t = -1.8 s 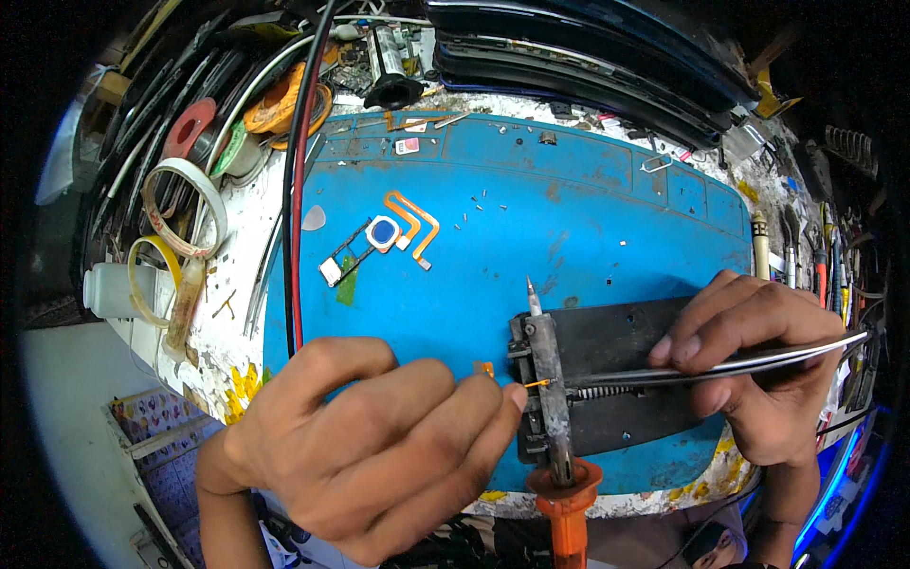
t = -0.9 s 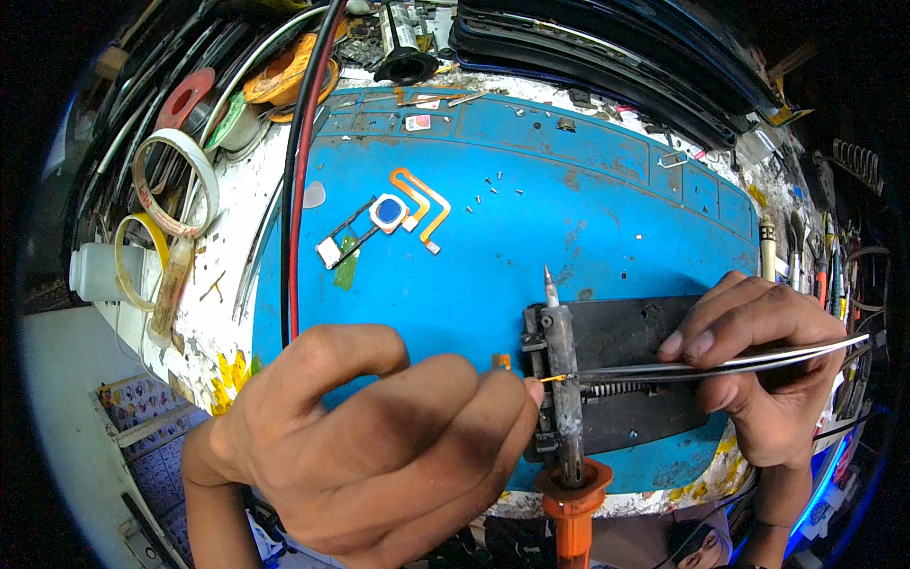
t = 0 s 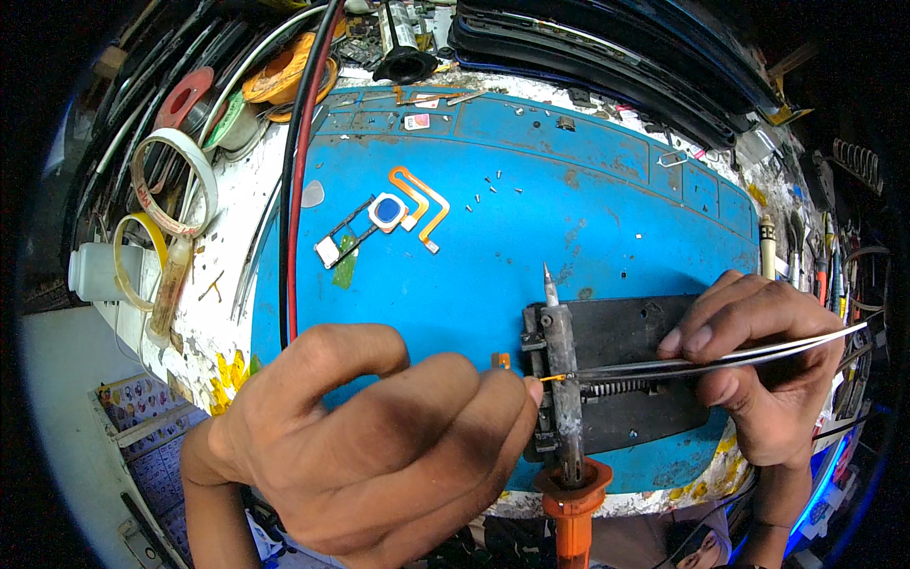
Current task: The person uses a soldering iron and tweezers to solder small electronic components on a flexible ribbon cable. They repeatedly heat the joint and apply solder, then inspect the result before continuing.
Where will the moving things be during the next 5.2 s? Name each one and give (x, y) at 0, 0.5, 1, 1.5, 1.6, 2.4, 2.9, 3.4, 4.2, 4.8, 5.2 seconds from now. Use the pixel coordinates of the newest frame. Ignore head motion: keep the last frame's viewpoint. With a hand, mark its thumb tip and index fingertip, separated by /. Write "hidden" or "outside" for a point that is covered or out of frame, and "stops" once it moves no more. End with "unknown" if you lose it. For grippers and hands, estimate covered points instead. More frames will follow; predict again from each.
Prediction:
metal tweezers: (728, 361) (727, 361) (729, 362) (729, 362) (729, 362) (770, 276) (782, 315) (803, 299) (812, 283) (819, 313) (818, 302)
thin orange flex cable with side tab: (535, 380) (534, 379) (536, 379) (535, 379) (536, 379) (484, 373) (380, 342) (396, 338) stops
black round plastic cap: (405, 64) (405, 64) (405, 64) (405, 64) (405, 64) (405, 64) (405, 64) (405, 64) (405, 64) (399, 56) (371, 43)
left hand: (456, 418)/(520, 402) (460, 417)/(518, 400) (460, 412)/(522, 400) (460, 414)/(522, 399) (460, 417)/(522, 397) (430, 422)/(493, 395) (351, 397)/(363, 345) (323, 382)/(332, 338) (380, 125)/(384, 94) (378, 140)/(398, 84) (351, 94)/(384, 60)
right hand: (697, 402)/(705, 344) (698, 403)/(705, 344) (695, 405)/(708, 342) (695, 400)/(707, 345) (693, 400)/(708, 345) (726, 274)/(736, 250) (735, 302)/(752, 279) (746, 294)/(754, 278) (768, 270)/(780, 278) (775, 297)/(784, 282) (774, 282)/(787, 292)

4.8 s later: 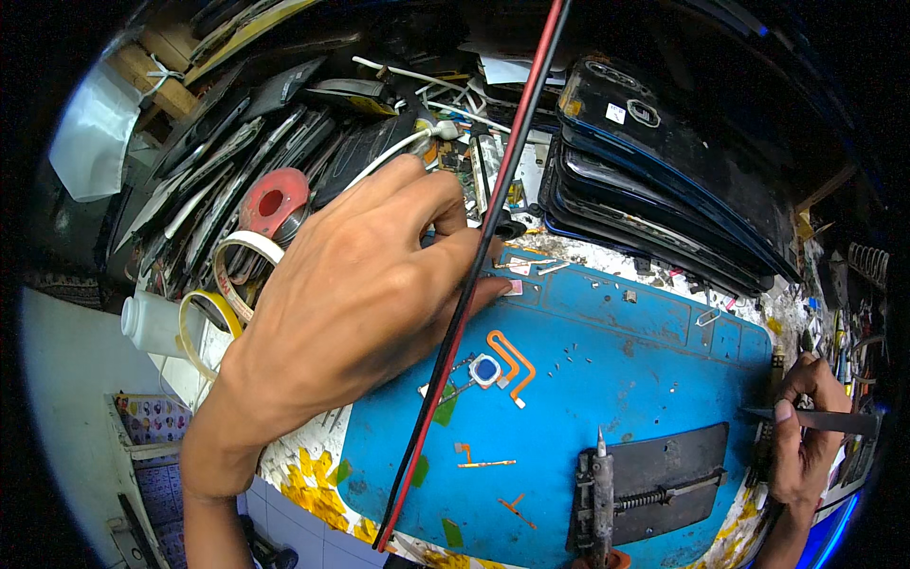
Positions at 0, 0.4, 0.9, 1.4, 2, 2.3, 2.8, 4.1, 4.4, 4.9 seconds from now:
black round plastic cap: (505, 228) (481, 209) (449, 186) (455, 221) (449, 217) (450, 205) hidden (346, 149) (346, 155) hidden
small blue and white tube: (488, 159) (488, 159) (488, 159) (488, 159) (488, 159) (470, 140) (469, 133) (385, 90) (378, 108) (379, 119)
left hand: (472, 289)/(496, 244) (446, 236)/(481, 210) (409, 188)/(431, 158) (449, 248)/(508, 229) (452, 254)/(504, 227) (439, 238)/(499, 201) (435, 234)/(490, 197) (366, 136)/(368, 106) (365, 141)/(362, 119) (429, 185)/(438, 144)

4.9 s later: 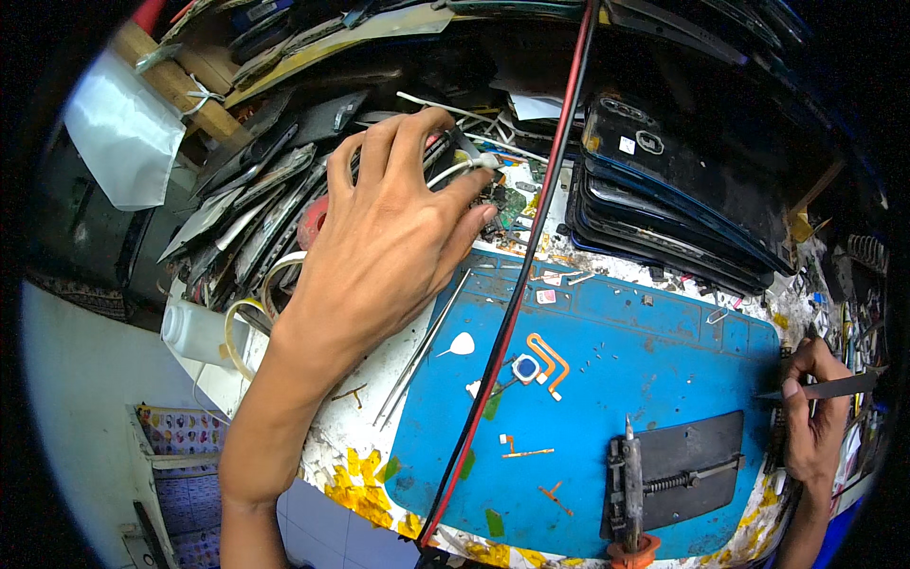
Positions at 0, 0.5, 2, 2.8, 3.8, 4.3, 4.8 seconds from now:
metal tweezers: (822, 388) (823, 387) (850, 300) hidden (815, 282) (751, 161) (754, 174)
left hand: (471, 210)/(477, 173) (452, 195)/(439, 163) unknown
right hand: (786, 382)/(796, 389) (784, 384)/(793, 389) (844, 289)/(844, 284) (872, 366)/(868, 375) (818, 299)/(819, 283) (769, 209)/(775, 197) (766, 209)/(779, 205)

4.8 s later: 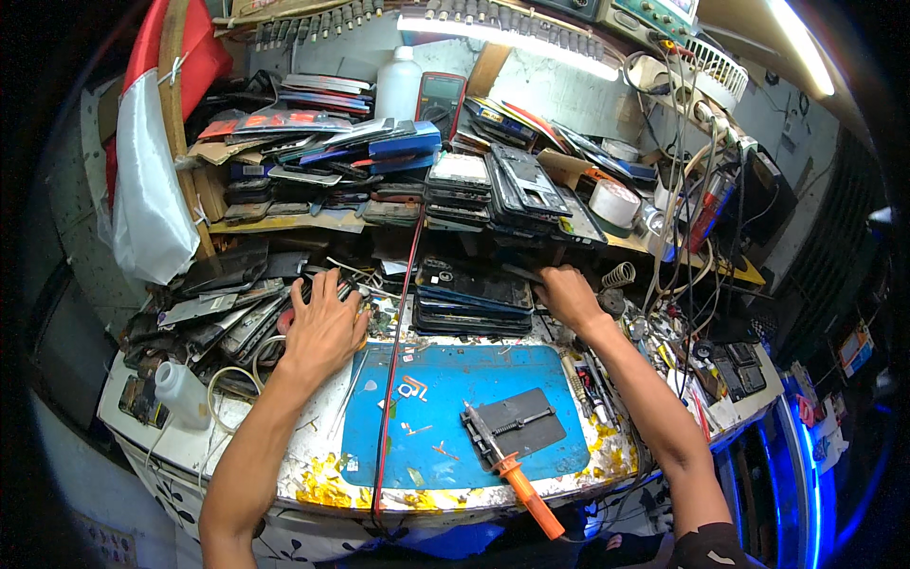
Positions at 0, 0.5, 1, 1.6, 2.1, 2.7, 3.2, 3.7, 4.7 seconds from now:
metal tweezers: (526, 273) (523, 264) (527, 259) (592, 297) (627, 358) (531, 368) (532, 437) (531, 436) (577, 280)
white and blue parts packet: hidden hidden hidden (563, 301) (581, 331) (469, 326) (466, 323) (464, 315) (539, 284)
translucent anti-static bag: hidden hidden hidden hidden (607, 327) (490, 358) (495, 369) (485, 372) (453, 339)
small replacement flex cable: hidden hidden hidden hidden hidden hidden (498, 367) (490, 370) (455, 339)
left hand: (366, 315)/(352, 302) (366, 315)/(352, 300) (367, 315)/(352, 300) (370, 314)/(357, 293) (364, 296)/(359, 266) (459, 370)/(462, 357) (450, 359)/(438, 296) (451, 363)/(459, 343) (442, 346)/(437, 346)
right hand: (538, 290)/(547, 284) (542, 285)/(545, 272) (542, 281)/(547, 267) (590, 306)/(583, 294) (593, 357)/(591, 351) (499, 373)/(503, 368) (528, 379)/(516, 380) (522, 385)/(514, 376) (556, 287)/(554, 289)

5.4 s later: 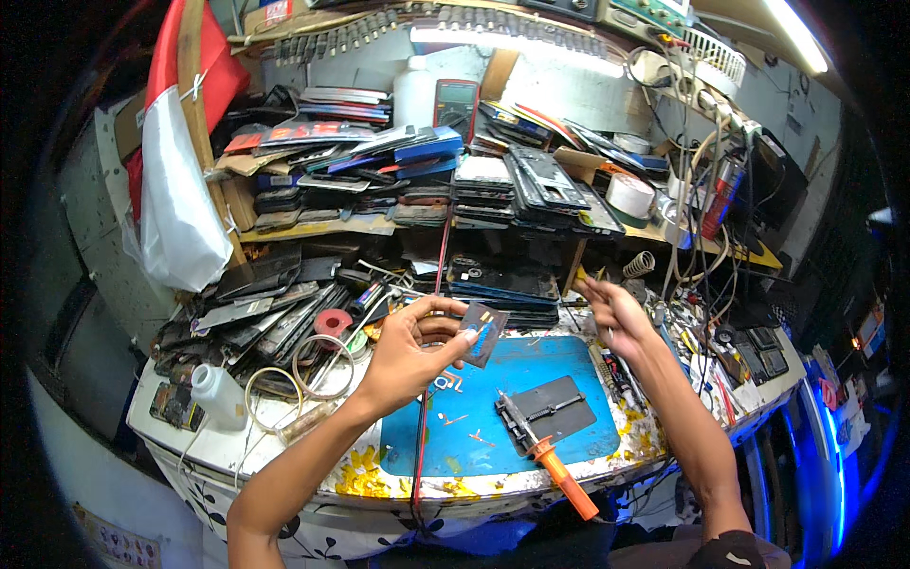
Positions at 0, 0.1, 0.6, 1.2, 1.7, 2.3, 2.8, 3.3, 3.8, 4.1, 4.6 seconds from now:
metal tweezers: (599, 303) (617, 349) (573, 377) hidden hidden hidden hidden hidden hidden hidden hidden
translucent anti-static bag: (481, 334) (483, 337) (460, 454) (422, 545) (501, 509) (577, 467) (633, 430) (644, 432) (631, 439) (595, 427) (607, 432)
small metal scissors: hidden hidden hidden hidden (676, 411) (697, 408) (660, 497) (636, 495) (621, 482) (672, 441) (692, 408)
small replacement flex cable: (482, 330) (484, 333) hidden hidden hidden (576, 470) (629, 435) (639, 437) hidden hidden hidden
left hand: (474, 337)/(467, 313) (477, 341)/(469, 309) (455, 462)/(454, 397) (420, 535)/(387, 499) (499, 516)/(478, 484) (575, 486)/(573, 447) (626, 449)/(626, 411) (638, 451)/(642, 414) (620, 453)/(622, 417) (580, 432)/(580, 401) (591, 448)/(570, 406)
right hand: (589, 282)/(580, 286) (596, 309)/(586, 312) (584, 396)/(574, 381) (676, 387)/(680, 381) (685, 419)/(687, 398) (700, 423)/(707, 398) (639, 524)/(639, 463) (615, 521)/(614, 483) (607, 504)/(609, 475) (674, 449)/(674, 435) (662, 435)/(676, 412)

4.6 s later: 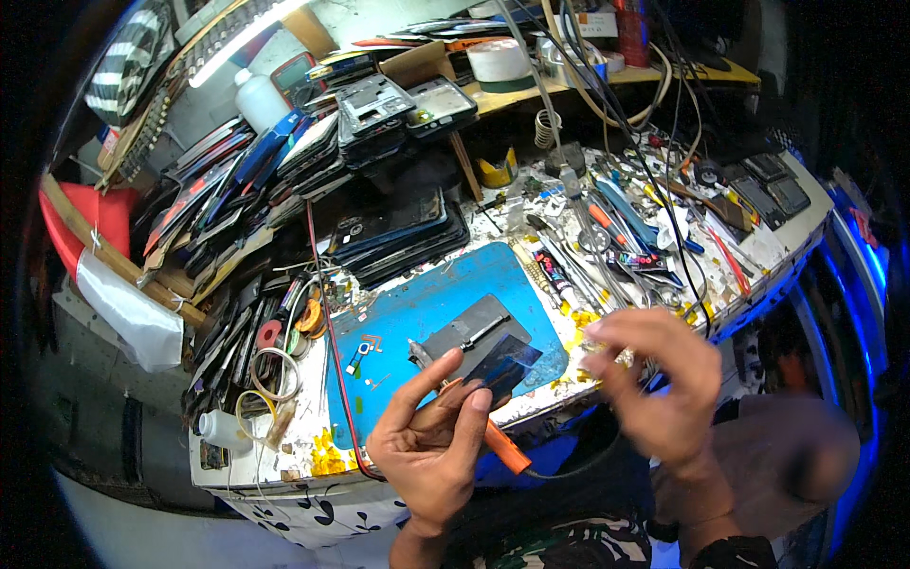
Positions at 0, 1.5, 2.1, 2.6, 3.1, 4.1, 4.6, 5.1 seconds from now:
translucent anti-static bag: (495, 373) (492, 434) (461, 445) (310, 413) stops
small replacement flex cable: hidden (499, 432) (517, 438) (531, 411) (488, 474) (460, 481) (432, 511) (430, 518)
left hand: (480, 397)/(439, 350) (482, 436)/(481, 404) (431, 445)/(435, 421) (283, 406)/(274, 387) (463, 480)/(463, 466) (460, 486)/(443, 479) (437, 512)/(424, 509) (432, 526)/(422, 516)
right hand: (595, 356)/(601, 322) (538, 438)/(517, 423) (543, 437)/(541, 422) (530, 429)/(541, 416) (496, 478)/(500, 468) (461, 489)/(449, 472) (444, 515)/(432, 505) (443, 528)/(430, 516)

